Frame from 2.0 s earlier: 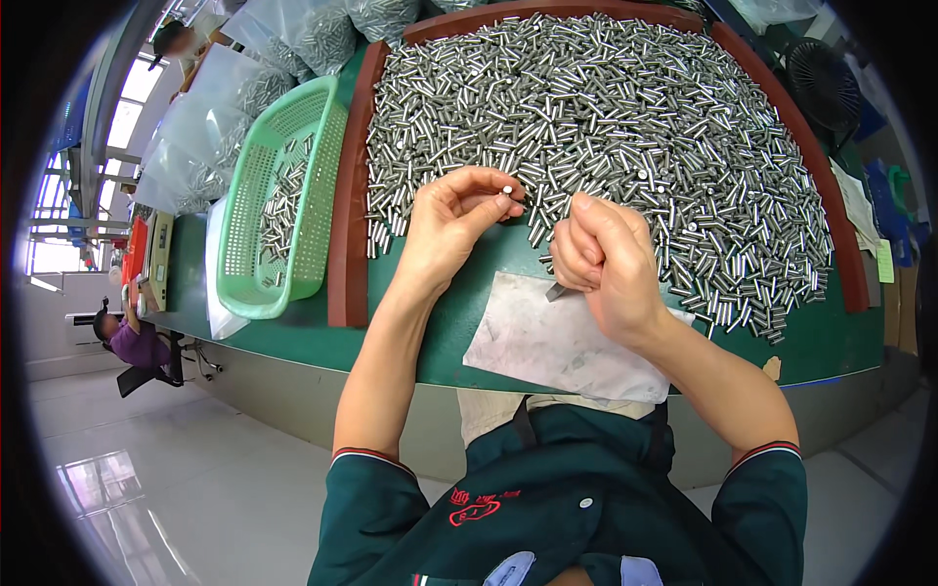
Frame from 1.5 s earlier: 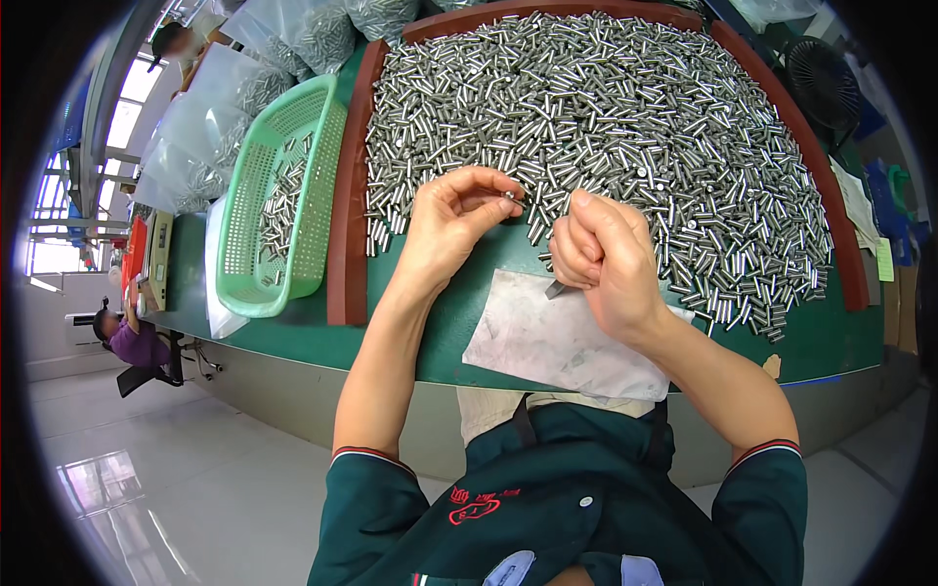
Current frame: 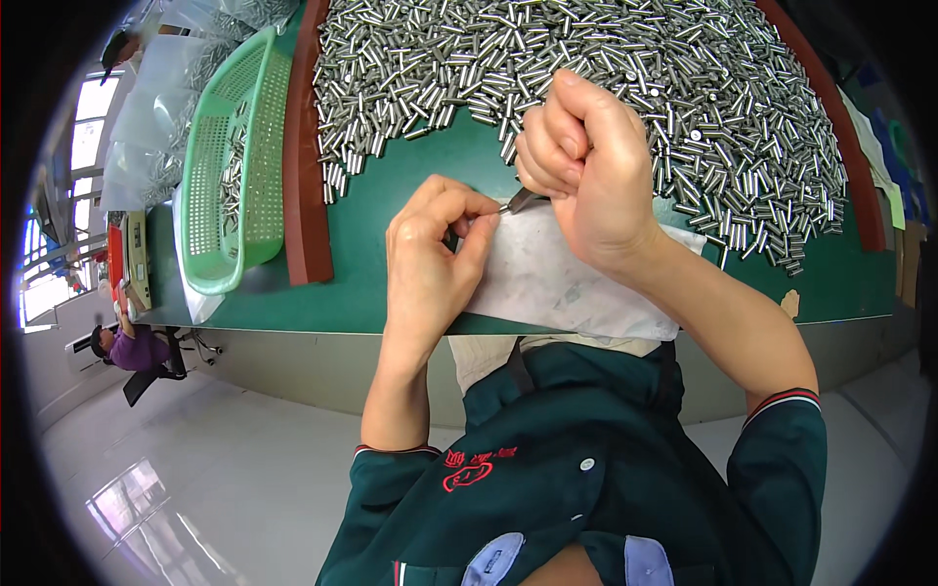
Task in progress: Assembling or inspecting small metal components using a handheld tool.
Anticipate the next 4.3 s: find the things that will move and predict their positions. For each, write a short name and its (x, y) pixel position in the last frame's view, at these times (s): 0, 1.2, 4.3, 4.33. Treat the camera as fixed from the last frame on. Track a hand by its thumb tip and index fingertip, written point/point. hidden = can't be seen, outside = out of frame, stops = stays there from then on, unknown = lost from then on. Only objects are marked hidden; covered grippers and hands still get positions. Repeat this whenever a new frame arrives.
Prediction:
dark metal scraping blade: (523, 199) (540, 182) hidden hidden
right hand: (561, 80)/(582, 148) (606, 62)/(612, 144) unknown

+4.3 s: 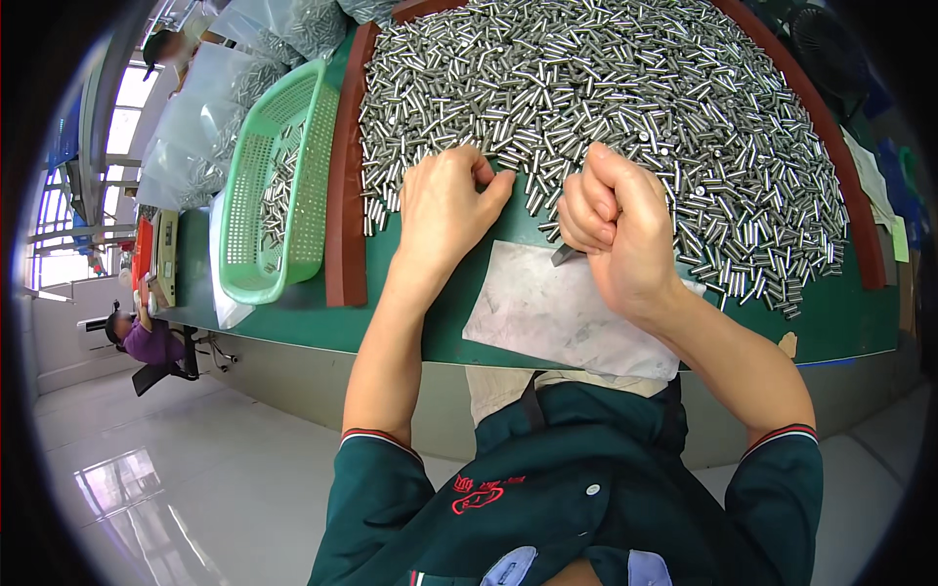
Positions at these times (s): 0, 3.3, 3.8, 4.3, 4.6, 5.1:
dark metal scraping blade: hidden (568, 251) (569, 253) (568, 252) (565, 257) (546, 262)
small steel pin: hidden hidden hidden hidden (488, 187) (521, 266)
left hand: (499, 177)/(474, 185) (470, 179)/(480, 161) (462, 180)/(474, 162) (475, 180)/(474, 169) (476, 196)/(471, 189) (507, 275)/(499, 276)

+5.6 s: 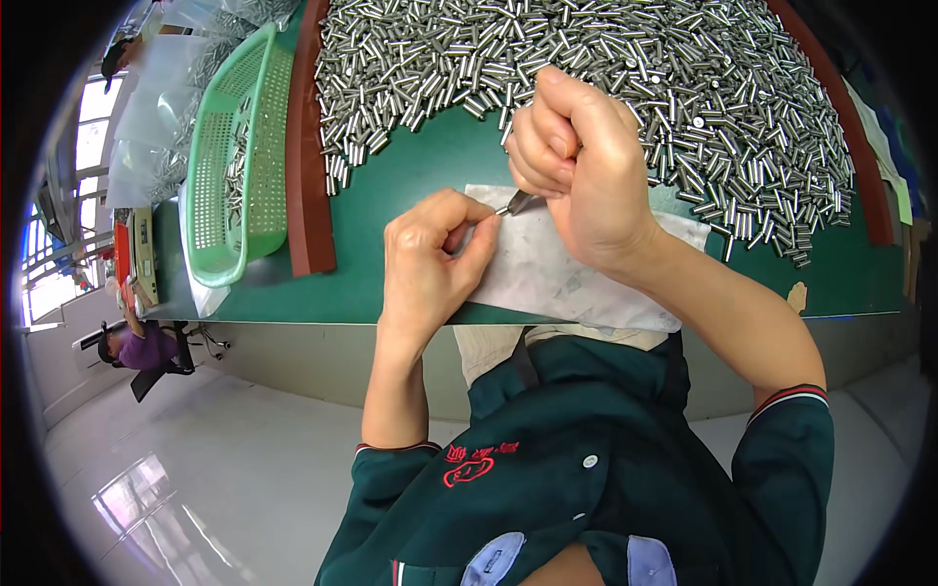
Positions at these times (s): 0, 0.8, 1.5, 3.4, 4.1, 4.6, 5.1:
dark metal scraping blade: (530, 198) (535, 199) (552, 175) hidden (555, 179) stops
small steel pin: (500, 211) (499, 210) (435, 172) (419, 132) hidden hidden hidden
left hand: (486, 222)/(477, 225) (483, 221)/(478, 222) (416, 171)/(440, 157) (397, 121)/(433, 119) (457, 119)/(452, 122) (445, 115)/(453, 109) (440, 109)/(461, 107)

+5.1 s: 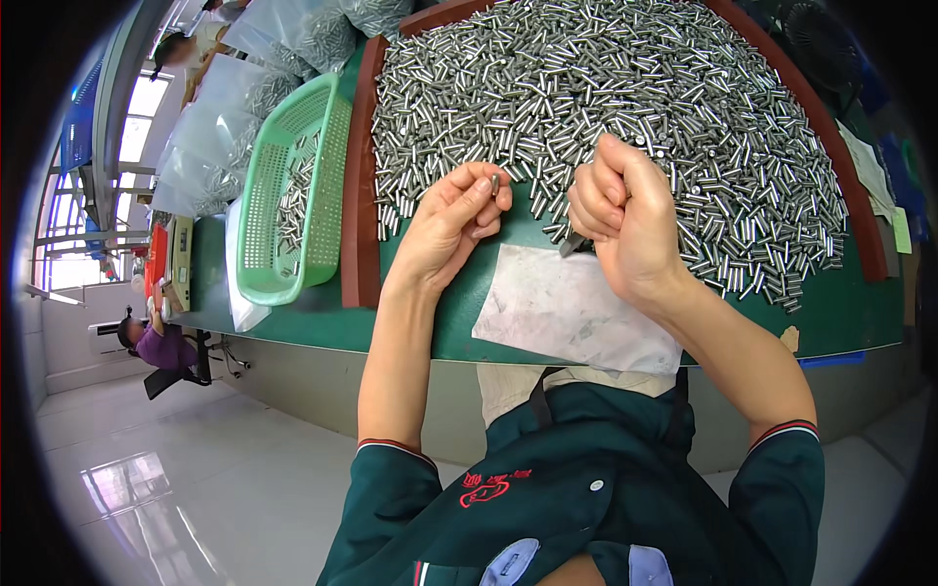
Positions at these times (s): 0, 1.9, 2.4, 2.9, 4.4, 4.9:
small steel pin: (495, 186) (521, 215) hidden hidden hidden hidden
left hand: (483, 179)/(500, 179) (515, 215)/(511, 213) (507, 171)/(495, 180) (503, 177)/(499, 180) (513, 182)/(512, 173) (479, 177)/(492, 174)

